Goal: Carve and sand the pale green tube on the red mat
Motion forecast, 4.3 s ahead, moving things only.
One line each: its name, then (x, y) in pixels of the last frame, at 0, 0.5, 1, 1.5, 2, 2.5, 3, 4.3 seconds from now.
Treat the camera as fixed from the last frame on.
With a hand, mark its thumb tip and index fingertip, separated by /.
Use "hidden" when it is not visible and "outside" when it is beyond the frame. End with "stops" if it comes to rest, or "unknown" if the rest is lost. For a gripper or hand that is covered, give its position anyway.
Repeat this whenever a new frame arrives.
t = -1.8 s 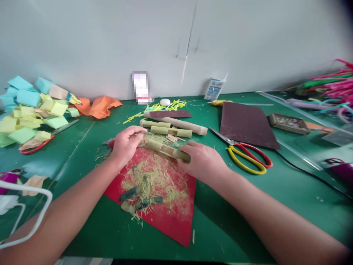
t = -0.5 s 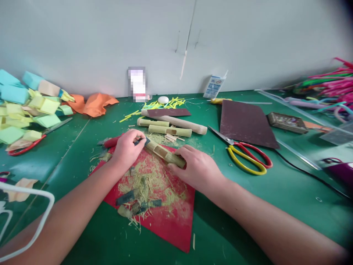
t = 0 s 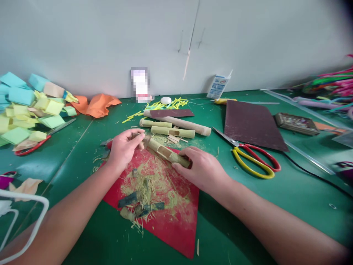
small dark sandpaper piece: (140, 139) (142, 137) (144, 135) (141, 140) (143, 147) (142, 149) hidden hidden
left hand: (143, 135)/(144, 133) (144, 138)/(141, 131) (143, 137)/(140, 137) (147, 143)/(144, 141) (149, 149)/(152, 142) (151, 148)/(153, 148) (154, 148)/(154, 151) (149, 140)/(154, 136)

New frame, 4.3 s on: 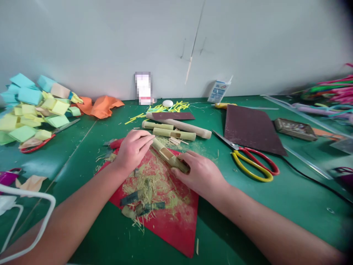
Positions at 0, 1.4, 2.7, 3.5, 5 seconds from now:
small dark sandpaper piece: hidden (150, 134) (148, 131) (146, 139) (155, 145)
left hand: (152, 141)/(157, 137) (145, 132)/(150, 129) (149, 139)/(152, 129) (146, 136)/(146, 128) (158, 146)/(163, 138)
right hand: (176, 168)/(180, 167) (174, 160)/(172, 165) (175, 159)/(172, 161) (173, 163)/(173, 167) (172, 163)/(170, 166)

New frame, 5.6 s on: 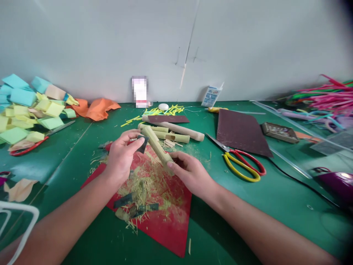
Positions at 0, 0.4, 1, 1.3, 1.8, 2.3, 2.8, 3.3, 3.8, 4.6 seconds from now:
pale green carved bamboo tube: (159, 150) (160, 145) (166, 140) (167, 141) (167, 142) (167, 143) (161, 144) (166, 163) (167, 174) (160, 158)
small dark sandpaper piece: (142, 144) (155, 155) (154, 156) (152, 151) (150, 150) (151, 150) (160, 161) (159, 167) (159, 174) (141, 150)
left hand: (143, 139)/(142, 137) (157, 152)/(157, 150) (157, 155)/(160, 153) (152, 149)/(154, 148) (151, 146)/(152, 146) (152, 148)/(154, 148) (163, 157)/(164, 156) (163, 163)/(164, 163) (164, 171)/(164, 171) (144, 146)/(142, 137)
right hand: (168, 164)/(165, 160) (170, 167)/(169, 157) (172, 162)/(171, 153) (171, 162)/(171, 155) (172, 163)/(171, 157) (171, 163)/(170, 158) (167, 167)/(167, 164) (175, 153)/(174, 147) (178, 150)/(177, 148) (173, 169)/(171, 156)

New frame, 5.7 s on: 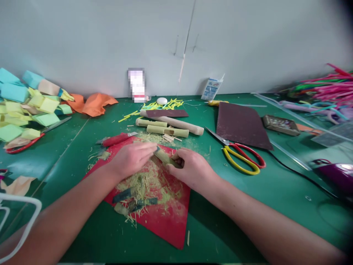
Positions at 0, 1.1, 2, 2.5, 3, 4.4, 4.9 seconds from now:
small dark sandpaper piece: (156, 150) (168, 160) (148, 142) (150, 142) (156, 145) hidden (146, 147)
left hand: (151, 154)/(159, 148) (159, 160)/(167, 153) (149, 150)/(156, 146) (149, 147)/(155, 143) (150, 151)/(158, 146) (150, 146)/(154, 145) (148, 146)/(153, 142)

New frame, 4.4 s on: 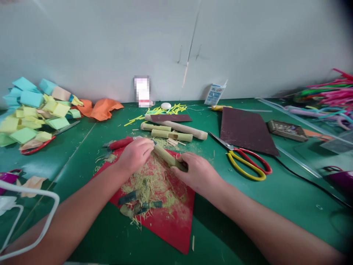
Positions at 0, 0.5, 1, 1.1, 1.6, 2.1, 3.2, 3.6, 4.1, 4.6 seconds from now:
small dark sandpaper piece: hidden (151, 151) (151, 148) (151, 148) hidden hidden hidden hidden (145, 147) hidden
left hand: (155, 150)/(158, 149) (152, 150)/(158, 147) (153, 148)/(159, 140) (152, 148)/(158, 140) (155, 151)/(159, 150) (156, 151)/(159, 152) (163, 159)/(166, 161) (158, 152)/(161, 153) (148, 143)/(153, 143) (151, 148)/(156, 147)

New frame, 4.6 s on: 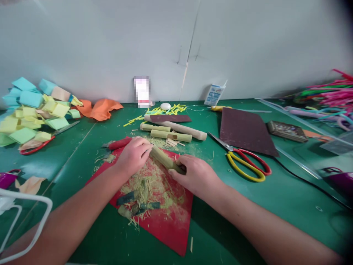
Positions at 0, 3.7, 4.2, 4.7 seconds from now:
maroon sandpaper strip: (170, 118) (164, 128) (168, 138) (173, 142)
scissors with yellow and red handles: (240, 157) hidden (229, 178) (227, 178)
left hand: (150, 148)/(155, 148) (141, 139)/(141, 124) (147, 144)/(148, 130) (149, 149)/(150, 132)

